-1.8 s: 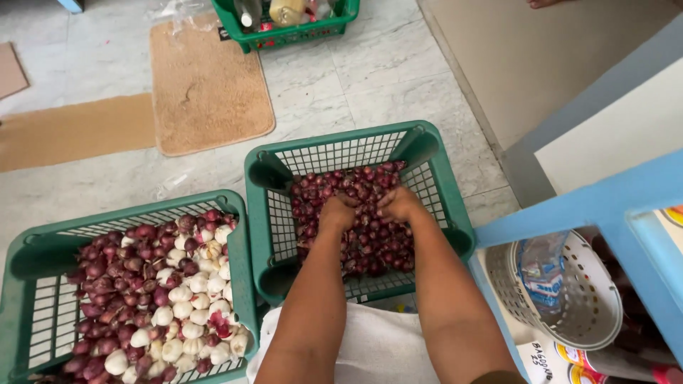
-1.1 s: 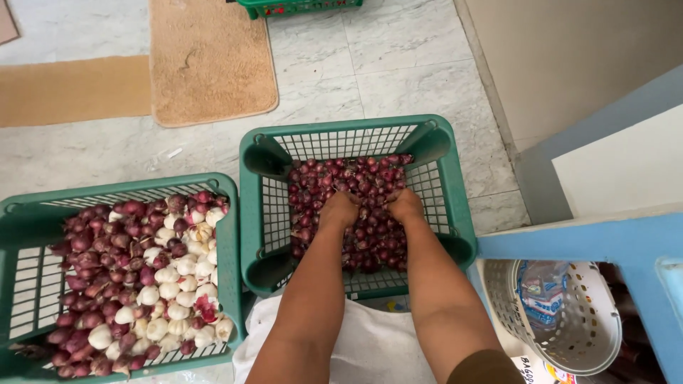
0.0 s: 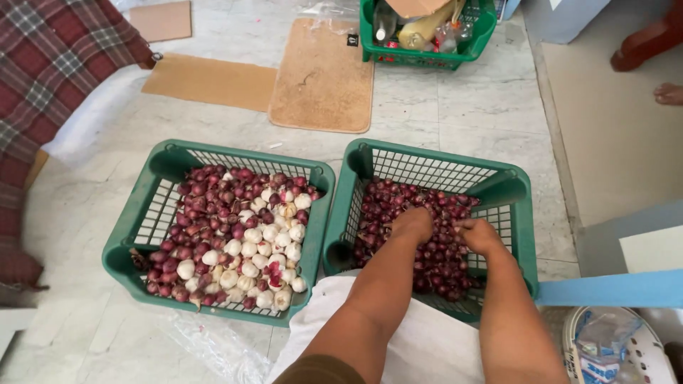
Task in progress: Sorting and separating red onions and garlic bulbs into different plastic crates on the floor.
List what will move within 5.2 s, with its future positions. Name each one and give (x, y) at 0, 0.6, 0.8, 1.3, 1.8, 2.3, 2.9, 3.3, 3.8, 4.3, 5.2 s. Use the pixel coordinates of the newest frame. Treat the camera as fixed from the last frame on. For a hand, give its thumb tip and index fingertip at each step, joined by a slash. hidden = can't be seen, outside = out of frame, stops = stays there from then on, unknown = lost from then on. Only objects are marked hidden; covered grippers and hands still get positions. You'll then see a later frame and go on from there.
white towel with blue stripes: (416, 341) (416, 341) (416, 341) (413, 351) (404, 360) stops
small red onion: hidden hidden hidden hidden hidden hidden hidden (267, 271) (386, 216) (478, 181) hidden
left hand: (420, 228)/(420, 231) (427, 215)/(427, 217) (446, 204)/(457, 196) (441, 236)/(453, 222) (339, 276)/(340, 272) (263, 247)/(269, 242) (263, 274)/(263, 270) (270, 282)/(266, 270) (387, 228)/(390, 206) (477, 180)/(478, 165) (427, 226)/(421, 227)
right hand: (455, 228)/(454, 226) (456, 236)/(457, 231) (502, 325)/(498, 307) (544, 364)/(551, 367) (570, 354)/(577, 364) (578, 360)/(589, 357) (433, 288)/(434, 271) (428, 297)/(428, 283) (424, 233)/(416, 216) (493, 183)/(489, 180) (459, 246)/(461, 245)

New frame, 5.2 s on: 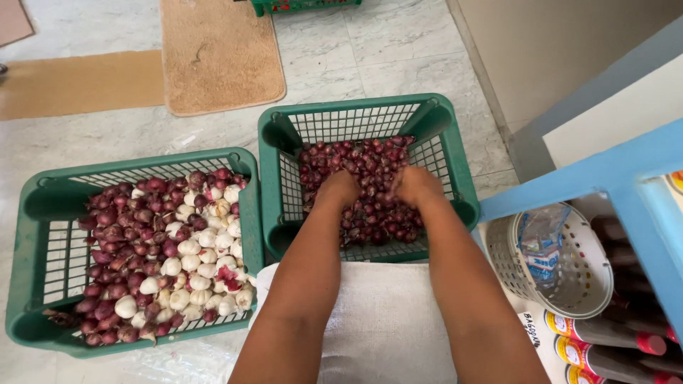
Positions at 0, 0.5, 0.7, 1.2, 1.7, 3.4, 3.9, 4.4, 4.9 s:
white towel with blue stripes: (379, 325) (379, 325) (379, 325) (379, 325) (379, 325) hidden hidden hidden (371, 345)
left hand: (355, 185)/(351, 188) (349, 196)/(349, 195) (344, 198)/(345, 199) (347, 194)/(347, 197) (347, 197)/(347, 200) (388, 203)/(394, 200) (379, 202)/(384, 200) (372, 199)/(381, 197) (361, 187)/(376, 174)
right hand: (391, 194)/(393, 192) (384, 179)/(382, 179) (383, 182)/(384, 180) (372, 178)/(372, 178) (373, 178)/(374, 177) unknown

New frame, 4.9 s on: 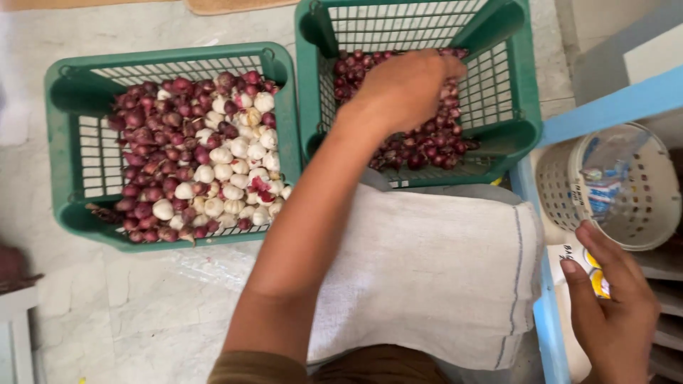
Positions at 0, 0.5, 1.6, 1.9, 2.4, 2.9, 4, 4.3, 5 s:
small red onion: hidden hidden (359, 147) (478, 76) (448, 61) (408, 84) hidden hidden hidden
left hand: (433, 91)/(455, 75) (225, 216)/(233, 206) (362, 168)/(364, 128) (475, 104)/(493, 57) (452, 76)/(454, 53) (410, 93)/(406, 76) (393, 93)/(391, 83) (373, 46)/(375, 32) (317, 131)/(329, 102)
right hand: (570, 264)/(584, 236) (397, 270)/(388, 236) (382, 153)/(373, 117) (502, 64)/(498, 52) (461, 54)/(459, 53) (415, 80)/(413, 81) (416, 93)/(419, 91) (431, 69)/(431, 65) (508, 187)/(510, 140)

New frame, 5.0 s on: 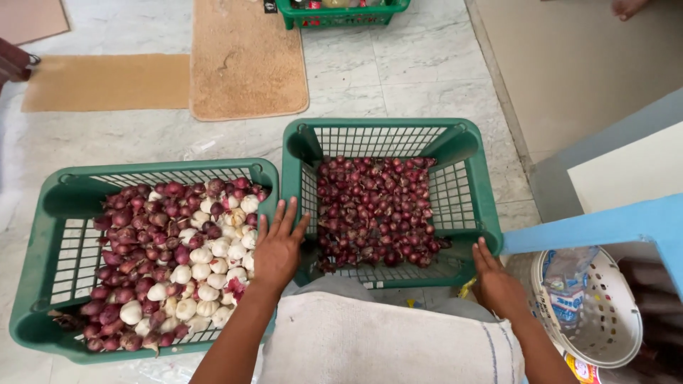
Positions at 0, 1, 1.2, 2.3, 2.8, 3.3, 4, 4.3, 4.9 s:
small red onion: hidden hidden hidden hidden (216, 216) (370, 220) (453, 222) (443, 220) (436, 217)
left hand: (295, 237)/(307, 211) (293, 229)/(305, 210) (297, 241)/(305, 233) (219, 229)/(217, 221) (230, 227)/(216, 216) (366, 238)/(382, 210) (440, 228)/(453, 212) (425, 223)/(438, 209) (419, 218)/(433, 196)
right hand: (477, 288)/(473, 243) (524, 317)/(515, 282) (534, 322)/(522, 293) (487, 312)/(487, 279) (475, 322)/(465, 286) (452, 297)/(441, 253) (458, 227)/(453, 204) (442, 228)/(442, 201) (444, 218)/(431, 201)

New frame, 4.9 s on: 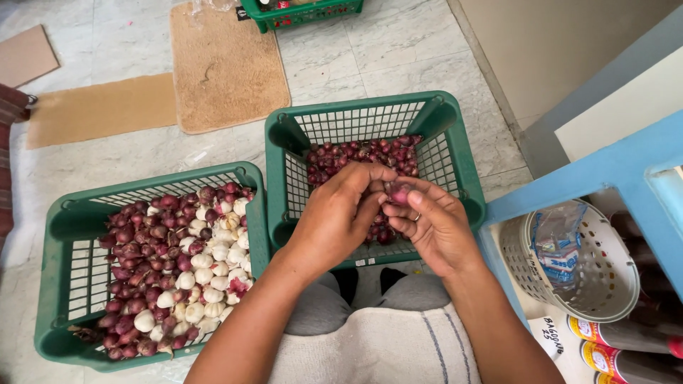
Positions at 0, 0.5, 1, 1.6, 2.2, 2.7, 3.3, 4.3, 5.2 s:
small red onion: (401, 194) (412, 185) (383, 213) (375, 216) (368, 213) hidden hidden hidden hidden
left hand: (379, 196)/(388, 173) (353, 210)/(374, 205) (341, 216)/(352, 212) (305, 230)/(312, 225) (308, 234)/(309, 231) (306, 233)/(308, 231) (307, 229)/(308, 227) (290, 229)/(288, 221) (288, 232)/(286, 232)
right hand: (413, 196)/(400, 181) (424, 184)/(410, 170) (391, 215)/(385, 201) (379, 220)/(377, 208) (367, 213)/(373, 205) (374, 214)/(375, 206) (381, 217)/(381, 218) (366, 320)/(358, 296) (362, 315)/(353, 285)

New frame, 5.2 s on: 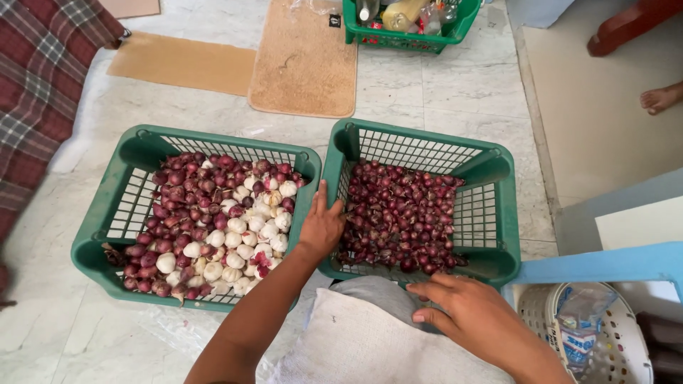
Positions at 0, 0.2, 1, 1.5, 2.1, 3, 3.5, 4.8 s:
small red onion: hidden hidden (242, 209) (334, 194) (454, 225) (442, 222) (433, 222) hidden
left hand: (337, 225)/(333, 224) (332, 223)/(334, 215) (248, 219)/(240, 207) (335, 206)/(336, 184) (455, 236)/(473, 209) (450, 241)/(457, 202) (408, 269)/(413, 242) (408, 264)/(407, 242)
right hand: (415, 319)/(407, 289) (414, 318)/(407, 287) (412, 314)/(406, 282) (419, 280)/(412, 256) (466, 230)/(457, 222) (456, 219)/(448, 218) (445, 224)/(442, 220) (432, 227)/(432, 224)

